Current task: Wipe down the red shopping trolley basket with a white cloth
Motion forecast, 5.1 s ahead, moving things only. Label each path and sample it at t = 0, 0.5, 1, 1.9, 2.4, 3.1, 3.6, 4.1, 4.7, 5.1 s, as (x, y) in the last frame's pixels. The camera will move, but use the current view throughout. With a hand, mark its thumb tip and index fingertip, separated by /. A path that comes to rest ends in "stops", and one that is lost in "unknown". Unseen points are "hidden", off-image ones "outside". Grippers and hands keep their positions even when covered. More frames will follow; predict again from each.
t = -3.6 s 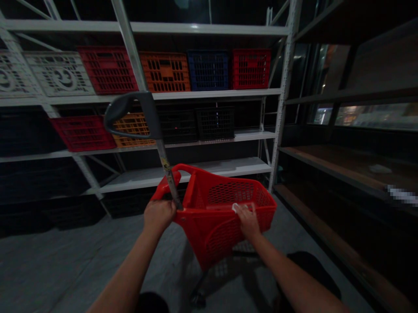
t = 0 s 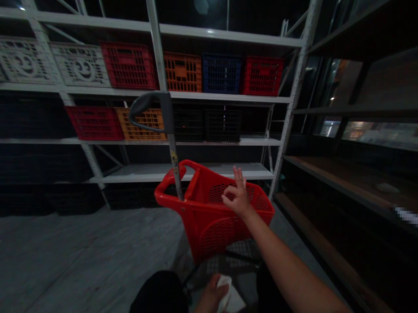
red shopping trolley: (217, 209) (217, 209) (217, 209) (214, 208) (214, 207) (213, 210) (209, 208) (208, 204) stops
white cloth: (229, 295) (225, 287) (212, 261) (203, 205) (190, 198) (188, 200) (257, 216) (222, 211) (241, 223) (256, 227)
left hand: (229, 284)/(228, 280) (225, 270)/(225, 270) (211, 250)/(213, 238) (182, 196)/(177, 198) (183, 196)/(177, 197) (180, 197)/(175, 198) (169, 193)/(163, 186) (215, 205)/(209, 209) (206, 203)/(200, 209) (206, 203)/(200, 209)
right hand: (224, 196)/(225, 198) (222, 207)/(222, 210) (215, 258)/(212, 257) (206, 211)/(202, 202) (193, 208)/(188, 197) (192, 208)/(186, 199) (263, 225)/(254, 214) (226, 221)/(219, 211) (245, 232)/(238, 227) (257, 233)/(253, 228)

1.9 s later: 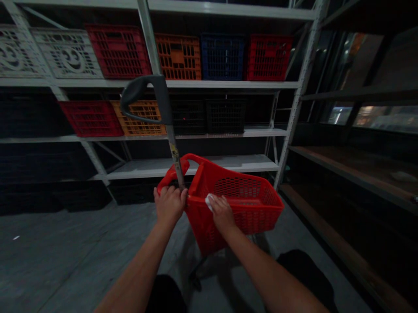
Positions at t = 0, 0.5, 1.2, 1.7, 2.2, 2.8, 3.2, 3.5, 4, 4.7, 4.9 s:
red shopping trolley: (222, 203) (222, 203) (221, 206) (217, 204) (215, 199) (212, 199) (212, 198) (212, 196) (211, 198) stops
white cloth: (210, 201) (196, 194) (194, 196) (267, 210) (230, 206) (251, 218) (267, 222) (265, 215) (257, 227) (257, 214) (245, 236)
left hand: (188, 192)/(182, 194) (189, 192)/(183, 193) (186, 194)/(180, 194) (174, 189)/(167, 183) (222, 201)/(216, 204) (213, 198)/(207, 204) (213, 198)/(207, 204) (215, 199)/(210, 206) (212, 200)/(209, 201) (241, 223)/(239, 231) (240, 224)/(238, 232)
right hand: (214, 206)/(208, 198) (200, 204)/(194, 192) (199, 205)/(192, 194) (274, 219)/(264, 208) (235, 216)/(227, 206) (255, 227)/(248, 222) (268, 228)/(263, 223) (265, 209)/(263, 210) (259, 227)/(254, 224) (257, 214)/(253, 213) (247, 233)/(242, 229)

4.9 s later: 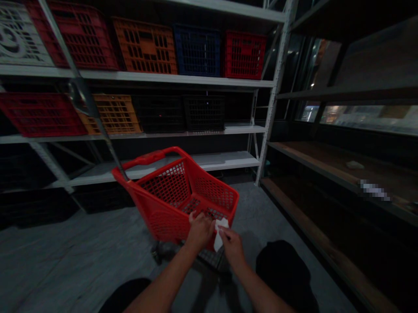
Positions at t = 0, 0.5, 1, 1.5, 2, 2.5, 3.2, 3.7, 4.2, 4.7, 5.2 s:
red shopping trolley: (183, 199) (182, 201) (187, 201) (189, 202) (185, 205) (183, 205) (184, 206) (183, 205) (185, 209) (184, 209) (183, 206)
white cloth: (220, 232) (233, 206) (230, 227) (235, 206) (221, 223) (209, 193) (211, 204) (209, 212) (211, 191) (206, 223) (177, 252)
left hand: (215, 221)/(214, 229) (212, 225)/(211, 233) (210, 232)/(207, 241) (197, 234)/(194, 243) (213, 236)/(207, 238) (201, 241)/(196, 244) (199, 246)/(193, 250) (195, 246)/(189, 251) (194, 260)/(189, 261) (187, 261)/(181, 265) (166, 240)/(165, 248)
right hand: (222, 230)/(217, 226) (234, 208)/(230, 206) (232, 224)/(227, 222) (237, 207)/(232, 206) (223, 222)/(219, 223) (210, 195)/(208, 197) (211, 206)/(208, 208) (209, 220)/(205, 208) (209, 200)/(208, 192) (208, 226)/(202, 222) (182, 249)/(178, 244)

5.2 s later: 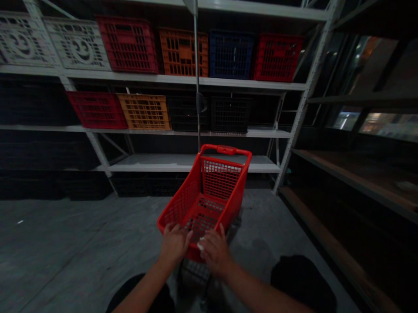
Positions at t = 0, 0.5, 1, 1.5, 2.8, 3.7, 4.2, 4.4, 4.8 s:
red shopping trolley: (208, 202) (208, 201) (208, 201) (203, 203) (202, 205) (211, 210) (205, 209) (200, 208) (196, 209)
white cloth: (201, 245) (223, 204) (205, 221) (235, 182) (234, 193) (278, 181) (272, 192) (276, 185) (259, 188)
left hand: (192, 232)/(190, 239) (188, 233)/(188, 241) (176, 232)/(174, 238) (164, 218)/(164, 223) (197, 217)/(192, 218) (202, 223)/(198, 222) (189, 220)/(187, 220) (180, 220)/(178, 221) (218, 204)/(212, 207)
right hand: (206, 244)/(202, 238) (225, 205)/(222, 205) (209, 223)/(207, 220) (235, 186)/(232, 182) (239, 196)/(233, 191) (279, 185)/(276, 180) (276, 194)/(274, 189) (280, 192)/(277, 182) (259, 192)/(252, 187)

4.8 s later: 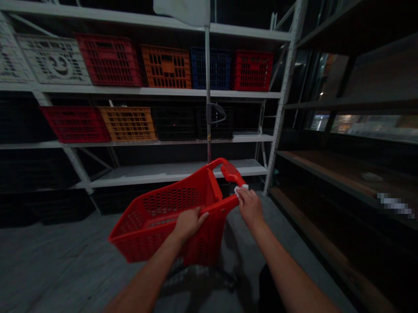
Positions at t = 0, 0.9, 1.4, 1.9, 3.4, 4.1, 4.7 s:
white cloth: (240, 190) (232, 200) (228, 182) (234, 203) (214, 187) (218, 178) (200, 206)
left hand: (203, 211)/(198, 214) (198, 213)/(190, 217) (193, 217)/(186, 221) (190, 218)/(184, 221) (222, 217)/(209, 213) (213, 219)/(200, 222) (205, 217)/(195, 219)
right hand: (240, 194)/(234, 190) (236, 202)/(228, 197) (231, 188)/(231, 191) (241, 203)/(236, 199) (220, 195)/(216, 185) (219, 180)/(216, 179) (194, 200)/(201, 202)

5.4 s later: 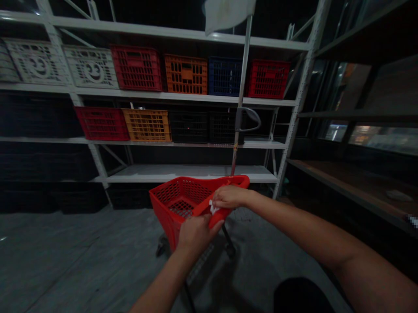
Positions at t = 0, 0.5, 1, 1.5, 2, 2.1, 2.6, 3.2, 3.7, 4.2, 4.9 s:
white cloth: (228, 193) (236, 184) (229, 205) (246, 182) (217, 190) (219, 191) (232, 196) (215, 207) (228, 205) (222, 202) (243, 200)
left hand: (220, 221)/(209, 221) (216, 222)/(205, 224) (216, 217)/(205, 218) (199, 221)/(195, 217) (203, 206)/(191, 196) (202, 205)/(189, 196) (190, 209)/(182, 196) (193, 209)/(185, 196) (190, 210)/(183, 195) (197, 206)/(189, 194) (197, 207)/(188, 194)

